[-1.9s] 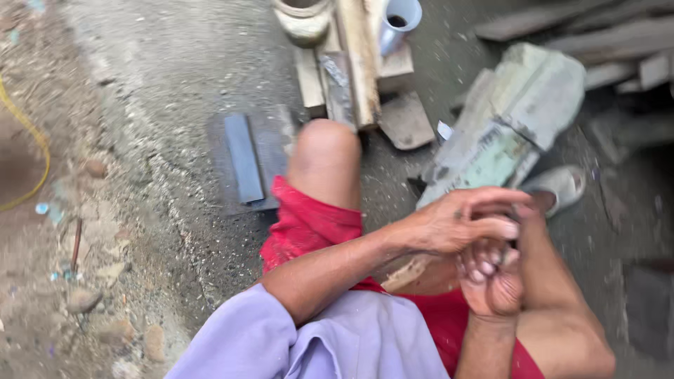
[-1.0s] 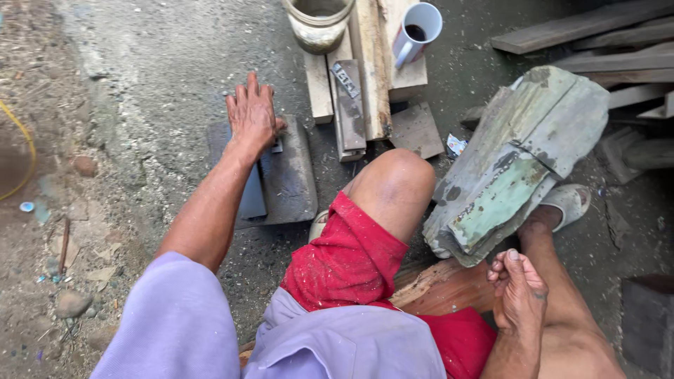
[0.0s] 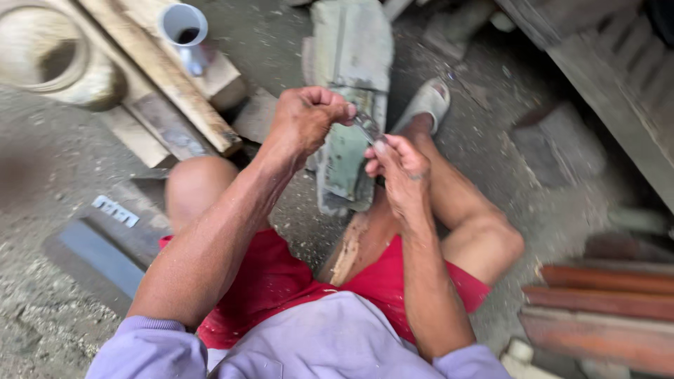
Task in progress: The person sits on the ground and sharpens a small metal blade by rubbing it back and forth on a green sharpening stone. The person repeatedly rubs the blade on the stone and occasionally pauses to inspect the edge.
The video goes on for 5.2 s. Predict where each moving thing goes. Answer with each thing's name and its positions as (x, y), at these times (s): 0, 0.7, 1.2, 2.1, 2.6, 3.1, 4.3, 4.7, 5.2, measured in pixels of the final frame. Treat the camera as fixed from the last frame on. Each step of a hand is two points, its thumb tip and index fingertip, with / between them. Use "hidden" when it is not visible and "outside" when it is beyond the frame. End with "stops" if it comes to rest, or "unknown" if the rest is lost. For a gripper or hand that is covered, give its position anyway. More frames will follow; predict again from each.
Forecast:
small slotted metal blade: (368, 126) (359, 172) (349, 185) (351, 187) (353, 179) (354, 157) (351, 174) (359, 193) (339, 190)
left hand: (352, 108)/(344, 112) (340, 151)/(316, 127) (346, 160)/(308, 128) (348, 164)/(309, 137) (346, 151)/(306, 119) (338, 143)/(298, 104) (340, 156)/(297, 127) (339, 186)/(341, 181) (318, 170)/(323, 186)
right hand: (385, 147)/(379, 147) (365, 175)/(362, 178) (357, 192)/(365, 201) (358, 190)/(365, 198) (361, 182)/(366, 189) (363, 166)/(369, 172) (359, 183)/(364, 185) (373, 200)/(365, 201) (348, 188)/(352, 180)

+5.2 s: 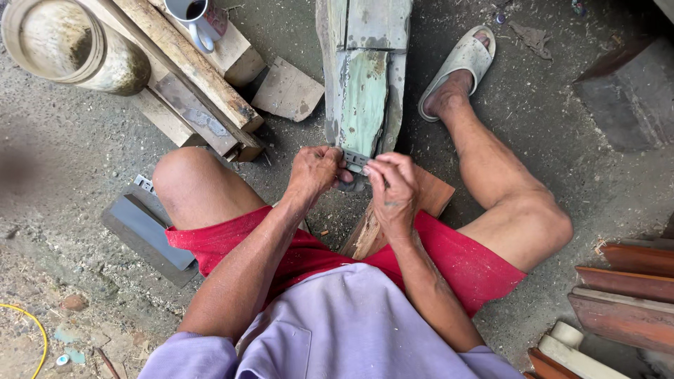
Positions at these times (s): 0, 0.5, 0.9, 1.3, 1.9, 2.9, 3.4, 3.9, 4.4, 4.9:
small slotted metal blade: (356, 162) (358, 172) (353, 167) (353, 159) (351, 166) (355, 115) (360, 95) (361, 79) (358, 73) (372, 61)
left hand: (338, 141)/(345, 158) (337, 142)/(340, 157) (338, 141)/(337, 151) (341, 131)/(339, 136) (338, 125)/(338, 133) (341, 125)/(333, 127) (347, 111)/(346, 125) (340, 91)/(346, 109) (348, 95)/(346, 110) (359, 53)/(356, 76)
right hand: (369, 159)/(373, 151) (378, 150)/(375, 151) (372, 144)/(369, 144) (373, 148)/(370, 148) (374, 144)/(371, 147) (372, 125)/(371, 126) (376, 119)/(376, 118) (376, 107)/(377, 104) (373, 99)/(374, 96) (383, 86)/(385, 83)

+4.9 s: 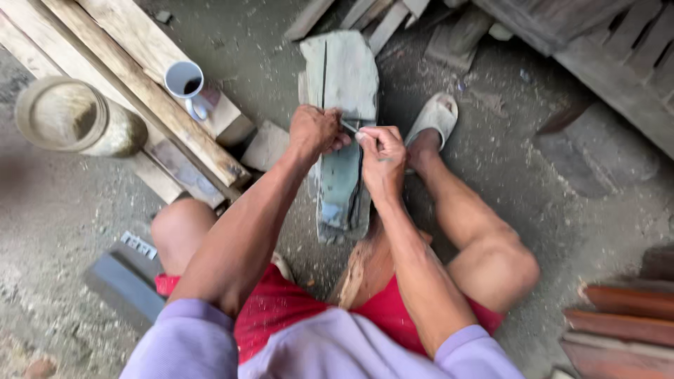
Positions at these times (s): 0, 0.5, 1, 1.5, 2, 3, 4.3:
small slotted metal blade: (350, 126) (351, 157) (358, 151) (360, 178) (357, 200) (349, 220) (354, 165)
left hand: (338, 119)/(336, 138) (343, 154)/(309, 140) (355, 145)/(307, 121) (359, 160)/(309, 132) (356, 173)/(305, 146) (351, 186)/(308, 158) (351, 152)/(305, 130)
right hand: (360, 148)/(361, 145) (359, 178)/(364, 181) (359, 178)/(369, 186) (358, 195)/(367, 203) (360, 200)/(369, 210) (354, 212)/(362, 219) (358, 182)/(367, 190)

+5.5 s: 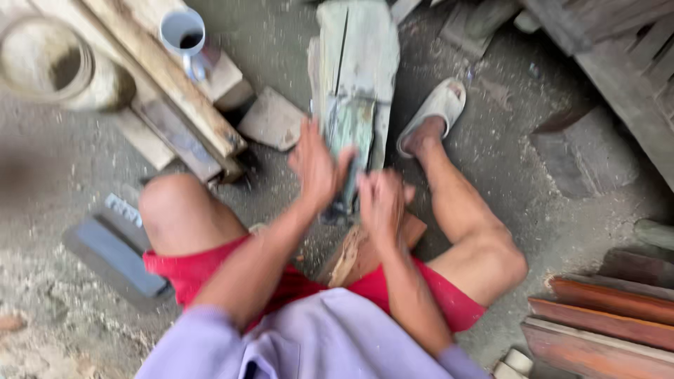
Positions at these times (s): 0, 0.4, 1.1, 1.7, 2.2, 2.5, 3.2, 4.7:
small slotted metal blade: (356, 168) (354, 207) (342, 197) (345, 139) (339, 160) (345, 123) (340, 201) (342, 121)
left hand: (352, 154)/(308, 124) (347, 187)/(305, 152) (319, 189)/(330, 199) (336, 154)/(326, 158) (330, 144)/(325, 158) (335, 130)/(333, 147) (327, 166)/(326, 176) (333, 125)/(333, 141)
right hand: (361, 161)/(368, 171) (371, 203)/(373, 199) (351, 211)/(357, 198) (362, 160)/(358, 159) (359, 167)/(355, 166) (361, 152)/(358, 151) (357, 183)/(354, 183) (355, 146)/(355, 144)

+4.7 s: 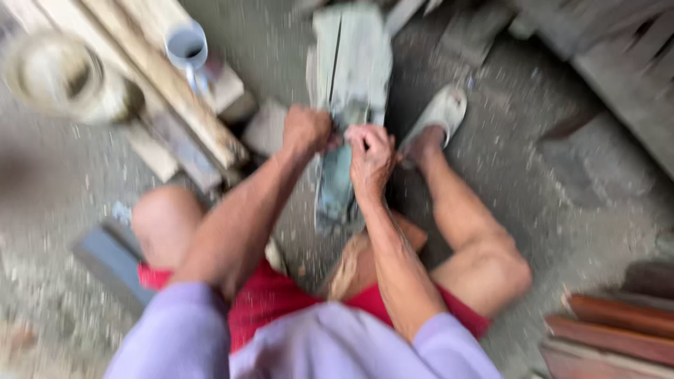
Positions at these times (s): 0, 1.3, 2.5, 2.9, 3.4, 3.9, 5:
small slotted metal blade: (341, 131) (355, 140) (356, 188) (360, 175) (360, 184) (362, 213) (338, 201)
left hand: (334, 136)/(334, 152) (350, 117)/(310, 108) (361, 162)/(316, 128) (362, 158)/(314, 126) (364, 162)/(318, 130) (343, 204)/(348, 202) (328, 190)/(325, 191)
right hand: (353, 154)/(353, 152) (366, 150)/(372, 149) (356, 197)/(364, 207) (358, 189)/(366, 199) (362, 196)/(368, 204) (382, 219)/(370, 241) (359, 191)/(355, 191)

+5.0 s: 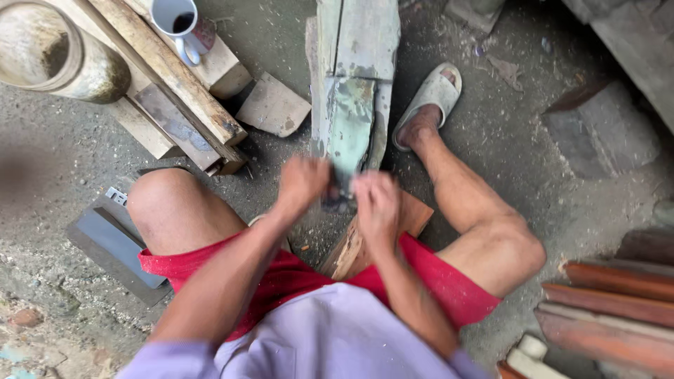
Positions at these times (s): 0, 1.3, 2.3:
small slotted metal blade: (341, 179) hidden (112, 172)
right hand: (363, 168)/(359, 168) (427, 134)/(425, 121) (334, 25)/outside

